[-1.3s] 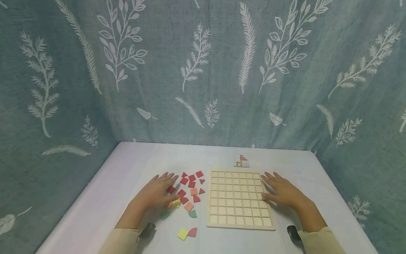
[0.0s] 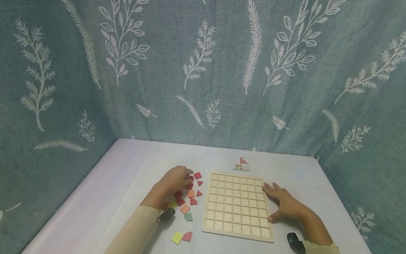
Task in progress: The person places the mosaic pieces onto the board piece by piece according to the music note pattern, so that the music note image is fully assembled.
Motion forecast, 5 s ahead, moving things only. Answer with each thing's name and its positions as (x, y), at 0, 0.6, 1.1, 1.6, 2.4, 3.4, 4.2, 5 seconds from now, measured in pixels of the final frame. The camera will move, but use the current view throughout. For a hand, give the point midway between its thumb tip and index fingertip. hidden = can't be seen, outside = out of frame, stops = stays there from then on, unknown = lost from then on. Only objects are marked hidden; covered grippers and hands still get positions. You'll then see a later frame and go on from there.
red square tile: (198, 175) (199, 174) (204, 174) (222, 177) (235, 178) stops
left hand: (188, 178) (194, 175) (200, 174) (218, 178) (231, 179) (229, 179) (211, 171) (205, 188)

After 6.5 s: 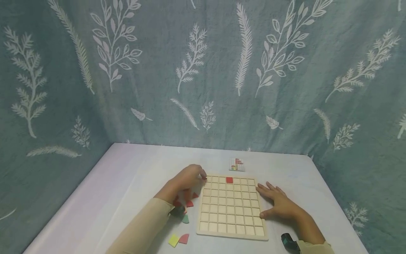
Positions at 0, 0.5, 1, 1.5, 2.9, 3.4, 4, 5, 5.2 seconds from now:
red triangle tile: (204, 179) (224, 175) (237, 177) (238, 177) (236, 180) stops
left hand: (200, 180) (220, 177) (232, 178) (234, 177) (232, 180) (232, 179) (210, 177) (183, 189) (183, 190)

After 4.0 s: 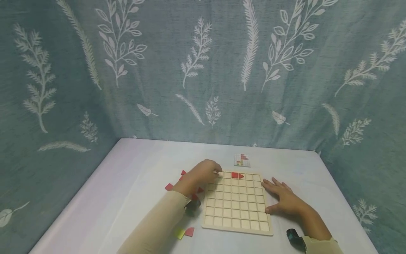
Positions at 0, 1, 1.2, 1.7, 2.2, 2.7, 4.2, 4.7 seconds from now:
red square tile: hidden (190, 181) (190, 180) (201, 178) (218, 180) (228, 180) (235, 181) (234, 182)
left hand: (215, 173) (188, 184) (188, 185) (198, 181) (214, 183) (225, 182) (228, 183) (218, 179)

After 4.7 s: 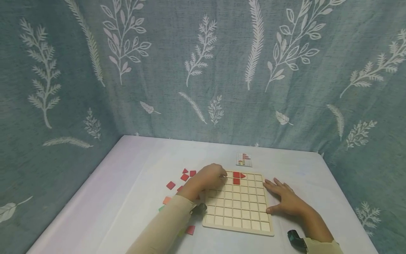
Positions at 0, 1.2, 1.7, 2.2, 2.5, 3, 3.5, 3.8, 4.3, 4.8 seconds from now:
red square tile: (193, 174) hidden (192, 172) (198, 171) (205, 172) (216, 173) (230, 174) (234, 176) (240, 181) (245, 182)
left hand: (220, 178) (192, 174) (188, 175) (193, 172) (200, 172) (212, 174) (226, 177) (231, 179) (236, 180) (240, 183)

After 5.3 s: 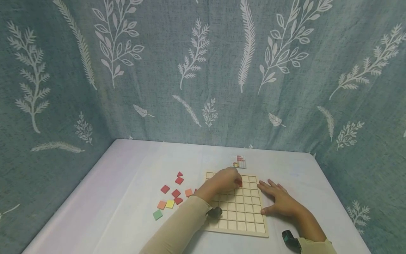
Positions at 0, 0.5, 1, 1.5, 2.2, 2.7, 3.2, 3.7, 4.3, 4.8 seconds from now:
red triangle tile: (180, 174) (180, 174) (180, 174) (180, 174) (180, 174) (180, 174) (180, 172) (192, 170) (212, 175) (226, 176)
left hand: (234, 185) (234, 185) (232, 184) (212, 180) (189, 176) (175, 178) (175, 173) (188, 170) (209, 177) (223, 178)

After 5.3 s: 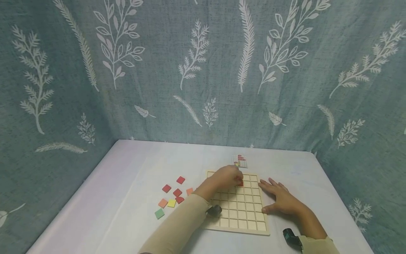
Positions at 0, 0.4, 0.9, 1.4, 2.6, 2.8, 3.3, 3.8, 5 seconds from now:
red square tile: (166, 188) (166, 188) (166, 188) (166, 188) (166, 188) (166, 188) (166, 188) hidden (176, 189)
left hand: (236, 181) (242, 183) (243, 184) (242, 183) (237, 181) (228, 181) (206, 181) (193, 185) (175, 195)

